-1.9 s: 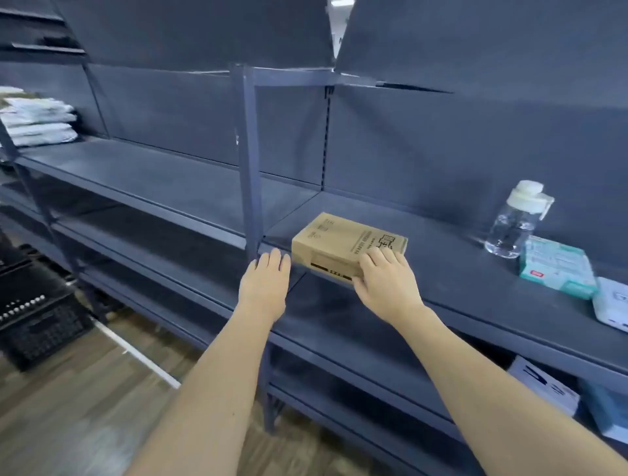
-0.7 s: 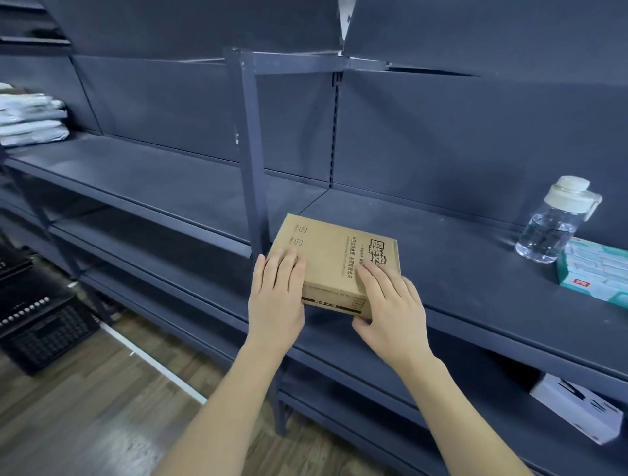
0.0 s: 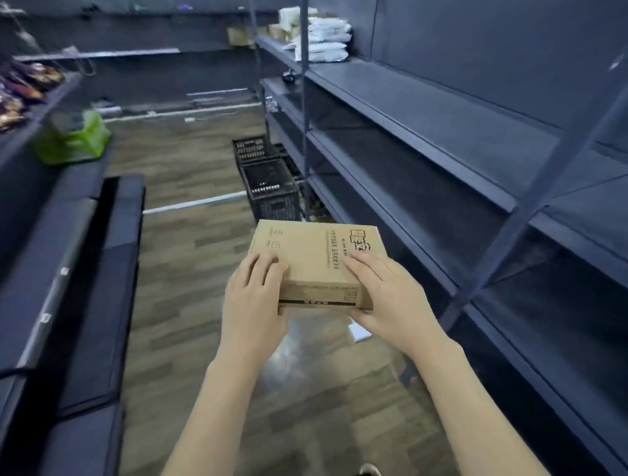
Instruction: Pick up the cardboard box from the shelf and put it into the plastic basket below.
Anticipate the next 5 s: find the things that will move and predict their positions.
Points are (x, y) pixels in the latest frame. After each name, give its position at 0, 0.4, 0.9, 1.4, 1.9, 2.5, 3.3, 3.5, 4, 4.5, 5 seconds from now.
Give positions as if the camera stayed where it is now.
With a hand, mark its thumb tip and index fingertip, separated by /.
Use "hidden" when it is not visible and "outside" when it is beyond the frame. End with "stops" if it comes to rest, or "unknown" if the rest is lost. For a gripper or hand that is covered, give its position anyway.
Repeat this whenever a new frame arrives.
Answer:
flat printed cardboard box: (316, 261) (260, 197) (213, 155) (182, 111) (184, 86) (164, 68) (183, 49) (189, 40) (213, 37) (229, 38) (243, 45)
left hand: (278, 316)/(280, 271) (244, 245)/(236, 211) (207, 199)/(196, 172) (174, 143)/(169, 122) (176, 111)/(174, 93) (159, 90)/(156, 75) (178, 67)/(178, 54) (184, 58)/(184, 45) (208, 51)/(210, 41) (224, 42)/(232, 37) (243, 44)/(251, 45)
right hand: (351, 316)/(349, 262) (294, 238)/(285, 198) (245, 187)/(233, 158) (209, 140)/(204, 116) (204, 109)/(201, 91) (183, 88)/(178, 73) (195, 65)/(195, 53) (201, 56)/(201, 44) (220, 54)/(222, 42) (231, 54)/(236, 43) (242, 59)/(247, 48)

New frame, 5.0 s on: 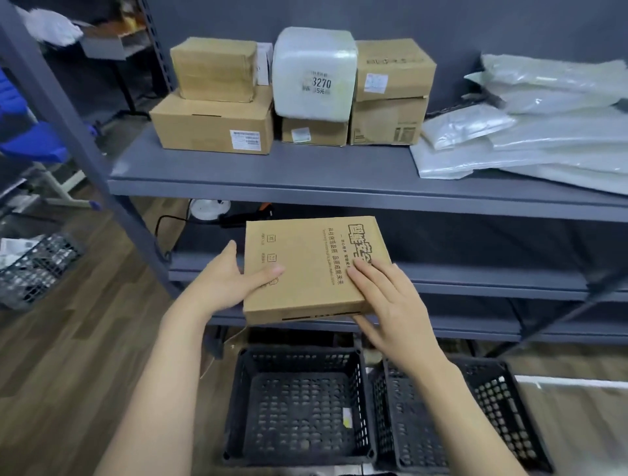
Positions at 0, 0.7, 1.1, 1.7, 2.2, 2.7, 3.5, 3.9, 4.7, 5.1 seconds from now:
flat printed cardboard box: (316, 270) (285, 235) (261, 211) (268, 190) (273, 219) (293, 187) (302, 192) (286, 255) (264, 384) (281, 394)
left hand: (283, 265)/(231, 234) (234, 248)/(231, 199) (219, 268)/(216, 183) (225, 248)/(217, 182) (209, 275)/(223, 182) (242, 249)/(237, 175) (237, 270)/(239, 202) (242, 322)/(244, 251) (250, 425)/(240, 378) (274, 427)/(267, 390)
right hand: (354, 316)/(350, 267) (343, 265)/(343, 213) (337, 248)/(331, 201) (341, 248)/(345, 201) (364, 240)/(354, 200) (358, 235)/(390, 164) (303, 279)/(335, 200) (299, 322)/(316, 248) (283, 431)/(295, 377) (289, 430)/(300, 387)

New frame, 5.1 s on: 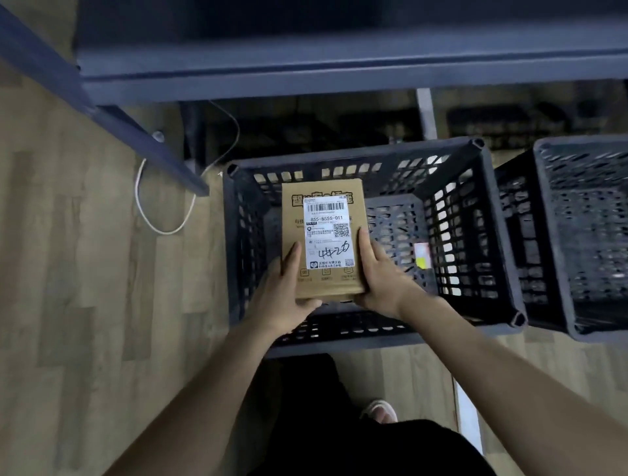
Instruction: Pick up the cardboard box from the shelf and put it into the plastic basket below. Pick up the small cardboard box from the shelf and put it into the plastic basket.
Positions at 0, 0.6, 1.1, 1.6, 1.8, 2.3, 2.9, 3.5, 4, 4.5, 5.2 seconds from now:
flat printed cardboard box: (326, 238) (295, 241) (295, 246) (296, 246) (296, 246) (296, 246) (294, 247) (259, 244) stops
left hand: (323, 296)/(296, 235) (294, 287)/(274, 241) (284, 276)/(274, 249) (281, 274)/(279, 250) (277, 275)/(280, 249) (279, 272)/(282, 238) (287, 286)/(281, 253) unknown
right hand: (352, 298)/(365, 222) (327, 275)/(322, 230) (312, 289)/(317, 240) (312, 286)/(311, 234) (311, 278)/(311, 233) (317, 273)/(312, 232) (316, 268)/(310, 236) unknown

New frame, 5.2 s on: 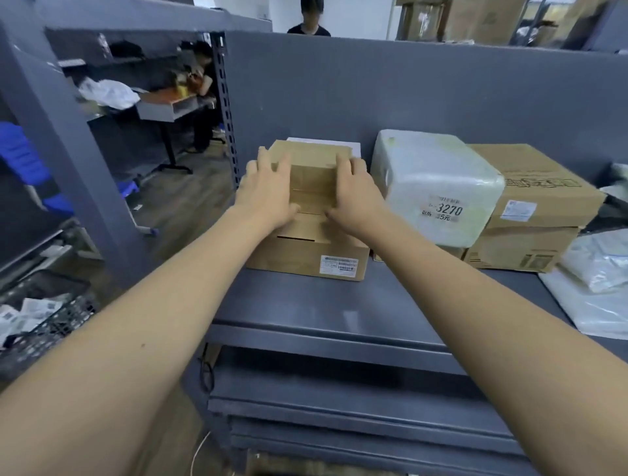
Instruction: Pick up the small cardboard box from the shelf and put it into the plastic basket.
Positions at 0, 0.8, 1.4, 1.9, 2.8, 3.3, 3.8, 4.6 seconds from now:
small taped cardboard box: (309, 175) (317, 204) (382, 385) (408, 447) (458, 431) (458, 452) outside (498, 466)
left hand: (297, 204)/(284, 151) (293, 249)/(252, 183) (350, 442)/(306, 327) outside/(349, 388) outside/(397, 425) outside/(367, 441) outside outside
right hand: (333, 204)/(339, 158) (344, 253)/(370, 198) (431, 465)/(507, 372) outside/(490, 427) outside outside outside outside

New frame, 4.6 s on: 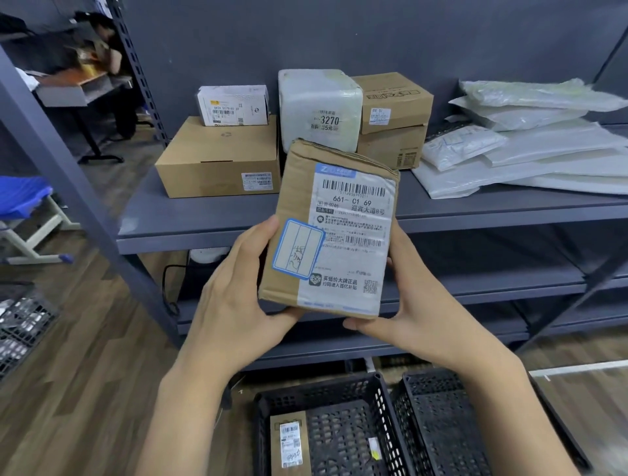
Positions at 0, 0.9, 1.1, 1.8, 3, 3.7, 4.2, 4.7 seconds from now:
small taped cardboard box: (332, 231) (312, 377) (311, 403) (307, 455) (320, 432) stops
left hand: (307, 310)/(285, 224) (298, 431)/(301, 368) (304, 453)/(300, 400) outside/(300, 458) (321, 453)/(314, 419) (316, 450)/(316, 422) (319, 461)/(317, 432) (315, 466)/(316, 437)
right hand: (343, 317)/(365, 202) (342, 434)/(349, 368) (337, 453)/(346, 394) outside/(322, 444) (329, 444)/(332, 416) (327, 447)/(322, 425) (331, 452)/(321, 436) (333, 451)/(319, 432)

